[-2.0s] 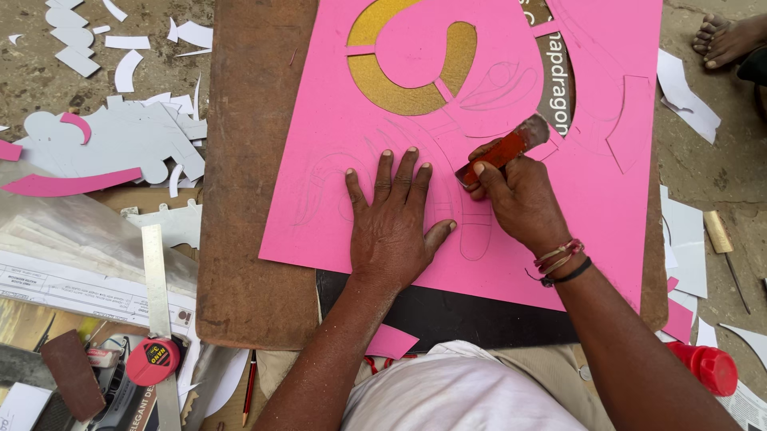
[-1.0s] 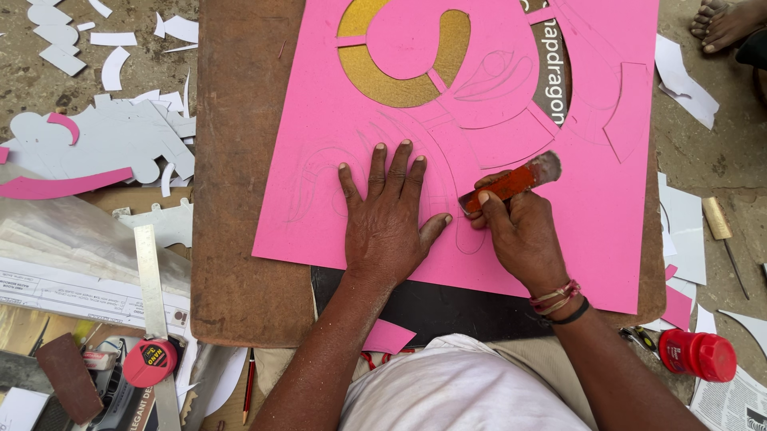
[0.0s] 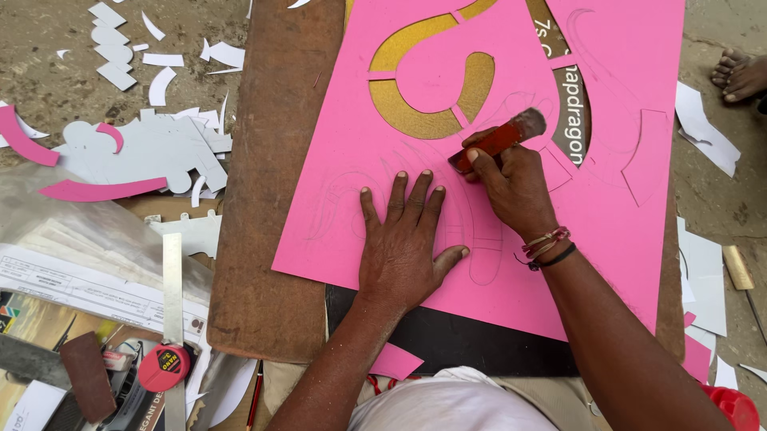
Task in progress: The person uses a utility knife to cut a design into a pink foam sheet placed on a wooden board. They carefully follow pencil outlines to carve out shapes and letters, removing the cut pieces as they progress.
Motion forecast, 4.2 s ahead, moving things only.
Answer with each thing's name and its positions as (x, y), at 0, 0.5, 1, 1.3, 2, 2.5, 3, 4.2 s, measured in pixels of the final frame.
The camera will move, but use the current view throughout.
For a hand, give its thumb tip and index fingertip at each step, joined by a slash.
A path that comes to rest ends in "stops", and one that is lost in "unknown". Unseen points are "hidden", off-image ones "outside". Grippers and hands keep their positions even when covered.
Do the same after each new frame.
red-handled cutting knife: (497, 140) (494, 140) (480, 137) (488, 147) (503, 171) (512, 195) (512, 223) (489, 150)
right hand: (472, 150)/(465, 147) (469, 151)/(464, 150) (462, 151)/(465, 168) (470, 161)/(467, 174) (484, 185)/(479, 194) (490, 207)/(485, 207) (493, 231)/(486, 232) (466, 158)/(464, 157)

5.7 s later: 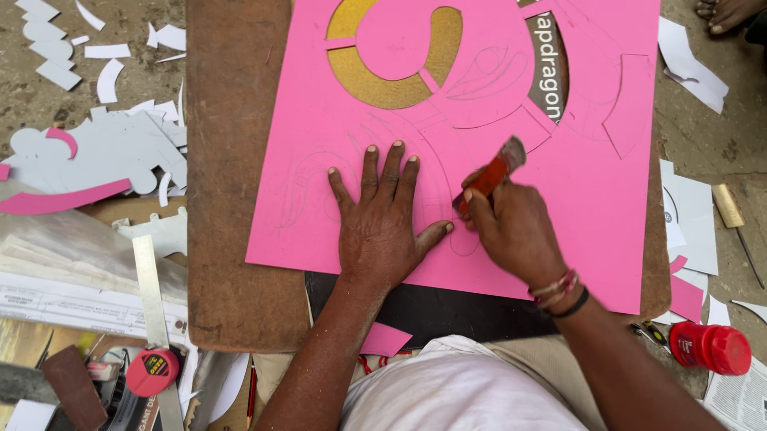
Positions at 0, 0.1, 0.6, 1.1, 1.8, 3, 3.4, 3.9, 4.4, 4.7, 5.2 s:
red-handled cutting knife: (490, 176) (495, 183) (505, 90) (499, 94) (481, 93) (532, 157) (530, 159) (520, 157) (527, 172) (527, 184) (527, 200)
left hand: (449, 230)/(408, 160) (449, 231)/(409, 162) (452, 232)/(411, 163) (453, 232)/(411, 162) (463, 213)/(428, 144) stops
right hand: (469, 192)/(467, 203) (474, 197)/(470, 199) (480, 102)/(472, 100) (472, 108)/(468, 109) (465, 110)/(467, 131) (505, 162)/(498, 157) (503, 163)/(494, 159) (495, 166)/(489, 166) (501, 180)/(493, 182) (505, 191)/(494, 191) (505, 205)/(495, 203)

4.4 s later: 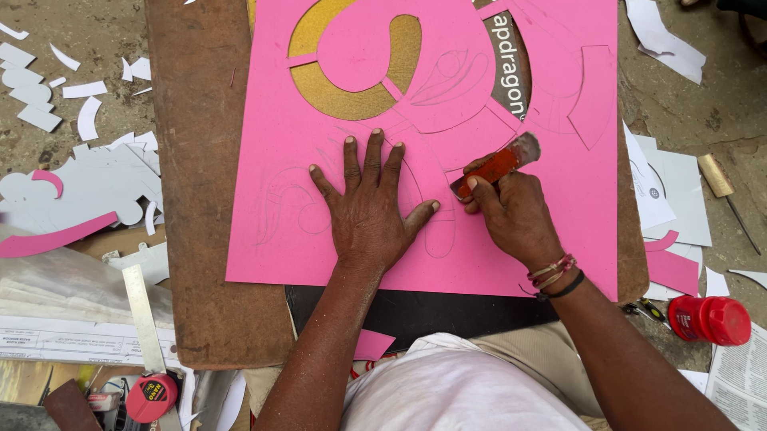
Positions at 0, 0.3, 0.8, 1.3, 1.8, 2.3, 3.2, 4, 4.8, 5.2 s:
red-handled cutting knife: (496, 166) (497, 178) (499, 194) (507, 164) (495, 153) (488, 151) (489, 170) (503, 193) (437, 189) (451, 197)
left hand: (438, 209)/(396, 146) (438, 209)/(394, 148) (436, 209)/(394, 148) (436, 207)/(394, 146) (436, 209)/(393, 145) (437, 207)/(395, 143) (437, 207)/(394, 141) (412, 189)/(385, 141) stops
right hand: (472, 178)/(465, 179) (476, 188)/(467, 188) (477, 201)/(469, 200) (480, 170)/(473, 166) (467, 162)/(460, 158) (462, 160)/(459, 161) (468, 184)/(465, 189) (475, 203)/(462, 196) (439, 208)/(421, 199) (447, 212)/(433, 205)

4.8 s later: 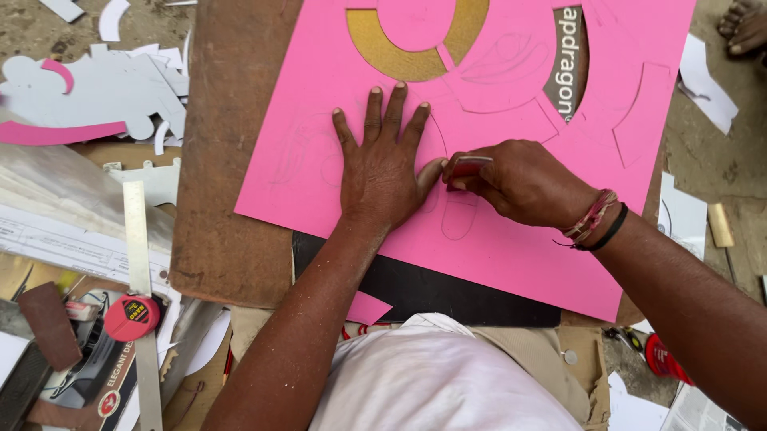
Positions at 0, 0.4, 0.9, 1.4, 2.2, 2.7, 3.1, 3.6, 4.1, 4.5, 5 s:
red-handled cutting knife: (467, 166) (480, 177) (503, 186) (532, 82) (455, 77) (447, 74) (475, 72) (492, 66) (465, 68) (459, 71) (454, 76)
left hand: (446, 165)/(423, 103) (443, 164)/(420, 105) (443, 163)/(421, 104) (441, 156)/(404, 96) stops
right hand: (465, 185)/(449, 173) (473, 191)/(460, 182) (495, 198)/(479, 185) (498, 97)/(487, 96) (439, 100)/(429, 95) (445, 97)/(434, 94) (466, 94)/(454, 90) (479, 91)/(469, 88) (445, 92)/(435, 90) (440, 97)/(430, 93) (446, 101)/(438, 95)

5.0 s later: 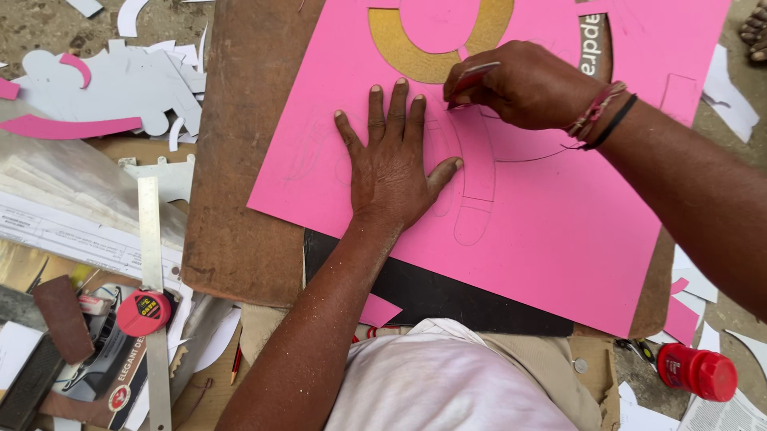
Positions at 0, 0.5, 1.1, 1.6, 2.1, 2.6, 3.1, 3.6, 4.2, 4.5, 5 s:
red-handled cutting knife: (470, 79) (500, 77) (518, 176) (507, 177) (488, 184) (518, 195) (563, 208) (564, 165) (568, 179) (572, 180) (586, 126)
left hand: (460, 164)/(414, 101) (462, 166)/(416, 101) (457, 162)/(415, 97) (456, 160)/(415, 96) (454, 161)/(414, 97) (453, 161)/(413, 99) (455, 165)/(415, 103) (457, 165)/(418, 101) (457, 160)/(421, 98) (454, 160)/(424, 98) (455, 160)/(459, 121)
right hand: (461, 104)/(452, 98) (493, 96)/(483, 94) (489, 189)/(478, 185) (478, 192)/(469, 188) (480, 197)/(466, 186) (510, 204)/(496, 194) (530, 199)/(521, 192) (532, 165)/(522, 165) (536, 181)/(516, 189) (544, 181)/(525, 178) (550, 125)/(537, 121)

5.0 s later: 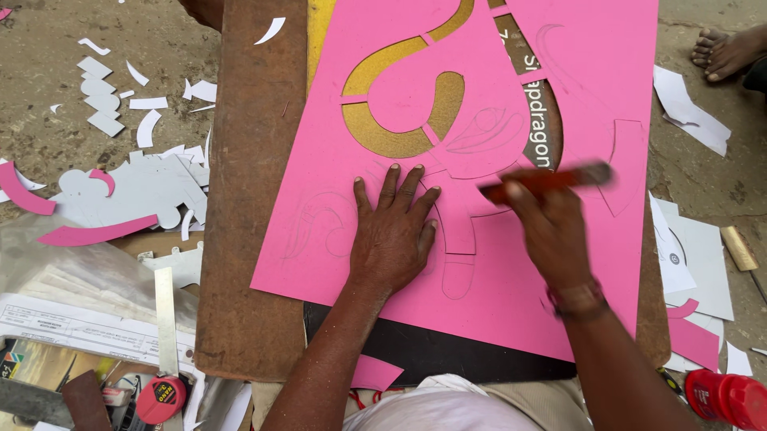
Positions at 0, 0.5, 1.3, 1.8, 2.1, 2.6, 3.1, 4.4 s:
red-handled cutting knife: (546, 182) (491, 146) (464, 138) (478, 140) (486, 144) (486, 149) (469, 143) (490, 159)
left hand: (437, 225)/(435, 189) (453, 238)/(431, 188) (456, 242)/(429, 182) (455, 241)/(430, 182) (456, 241)/(428, 184) (458, 241)/(430, 182) (455, 242)/(429, 185) (443, 222)/(423, 181)
right hand: (513, 186)/(503, 181) (467, 155)/(462, 155) (456, 158)/(465, 174) (462, 159)/(472, 173) (465, 156)/(462, 156) (464, 159)/(460, 158) (456, 160)/(461, 173) (474, 170)/(463, 166)

